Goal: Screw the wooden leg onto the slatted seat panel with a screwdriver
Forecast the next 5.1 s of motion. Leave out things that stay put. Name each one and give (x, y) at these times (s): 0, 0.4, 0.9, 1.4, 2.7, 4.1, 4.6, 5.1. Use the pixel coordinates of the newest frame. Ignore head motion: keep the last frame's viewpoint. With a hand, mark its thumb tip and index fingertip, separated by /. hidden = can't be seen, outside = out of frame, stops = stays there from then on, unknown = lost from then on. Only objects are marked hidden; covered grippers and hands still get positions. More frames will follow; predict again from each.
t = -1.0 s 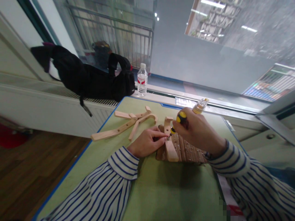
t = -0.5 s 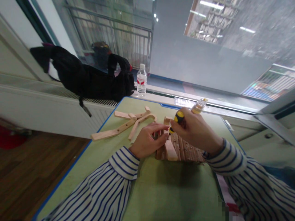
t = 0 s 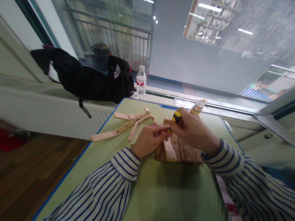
left hand: (172, 135)/(172, 128) (172, 135)/(173, 129) (174, 136)/(173, 129) (173, 134)/(176, 129) (170, 165)/(169, 132) unknown
right hand: (170, 122)/(178, 122) (173, 123)/(170, 108) (174, 121)/(169, 115) (174, 121)/(171, 114) (175, 121)/(173, 113) (174, 127)/(166, 113) (172, 127)/(166, 114) (171, 127)/(166, 112)

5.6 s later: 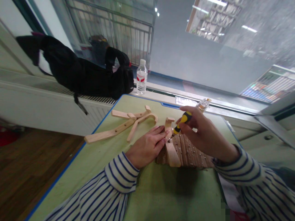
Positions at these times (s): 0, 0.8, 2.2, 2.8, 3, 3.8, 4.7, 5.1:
left hand: (167, 139)/(171, 132) (167, 140)/(171, 131) (167, 139)/(171, 131) (167, 140)/(171, 131) (167, 140)/(171, 131) (171, 144)/(171, 130) stops
right hand: (181, 126)/(180, 111) (177, 129)/(177, 116) (177, 132)/(173, 113) (175, 133)/(175, 114) (175, 133)/(177, 113) (177, 136)/(176, 114) (176, 134)/(177, 111) (177, 132)/(177, 110)

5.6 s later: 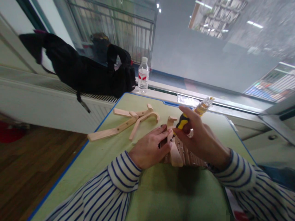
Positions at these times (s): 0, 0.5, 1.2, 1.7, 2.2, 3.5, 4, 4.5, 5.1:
right hand: (177, 131)/(178, 108) (180, 132)/(177, 110) (178, 133)/(180, 111) (181, 131)/(184, 110) (179, 132)/(182, 108) (179, 134)/(179, 111) (180, 133)/(181, 112) (179, 134)/(179, 115) (179, 133)/(178, 112)

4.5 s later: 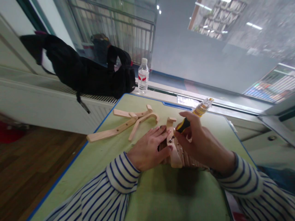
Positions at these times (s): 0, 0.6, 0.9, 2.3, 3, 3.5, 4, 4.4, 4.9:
left hand: (173, 147)/(173, 131) (173, 148)/(173, 132) (173, 147)/(173, 132) (174, 147)/(173, 132) (171, 140)/(175, 132) (175, 142)/(179, 135) (178, 139)/(181, 137) (179, 139)/(181, 137) (182, 137)/(179, 136)
right hand: (179, 135)/(179, 116) (178, 134)/(177, 113) (178, 133)/(181, 111) (182, 134)/(183, 112) (179, 134)/(179, 114) (177, 136)/(179, 118) (179, 136)/(178, 118) (183, 131)/(178, 120) (181, 129)/(178, 119)

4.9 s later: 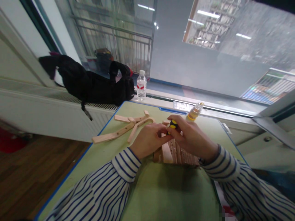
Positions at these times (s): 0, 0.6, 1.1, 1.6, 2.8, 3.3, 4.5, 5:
yellow and black screwdriver: (172, 126) (171, 128) (171, 126) (171, 126) (173, 135) (171, 140) (172, 133) (171, 130)
left hand: (172, 136)/(170, 136) (172, 137)/(172, 138) (171, 137)/(169, 140) (169, 135)/(171, 136) (165, 159)/(172, 135) (164, 156)/(172, 136) (165, 141)/(167, 132) (169, 140)/(171, 136)
right hand: (168, 128)/(167, 120) (169, 129)/(165, 122) (169, 127)/(165, 121) (166, 130)/(164, 119) (172, 139)/(168, 130) (173, 146)/(168, 137) (168, 137)/(165, 130) (165, 134)/(165, 127)

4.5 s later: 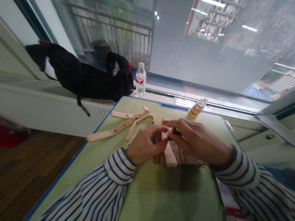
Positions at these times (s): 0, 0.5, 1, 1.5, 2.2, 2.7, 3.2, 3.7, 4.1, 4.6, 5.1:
left hand: (166, 140)/(168, 130) (170, 139)/(172, 135) (172, 140)/(173, 133) (171, 139)/(174, 135) (172, 139)/(174, 133) (172, 139)/(176, 132) (171, 138)/(174, 135) (167, 136)/(170, 131) (160, 137)/(165, 132) (166, 136)/(169, 130) (172, 137)/(171, 134)
right hand: (171, 137)/(166, 128) (167, 133)/(166, 125) (174, 135)/(168, 126) (172, 131)/(168, 127) (175, 130)/(169, 126) (174, 127)/(171, 125) (172, 131)/(167, 125) (173, 127)/(170, 125) (171, 126)/(169, 124) (171, 126)/(171, 126) (171, 129)/(172, 126)

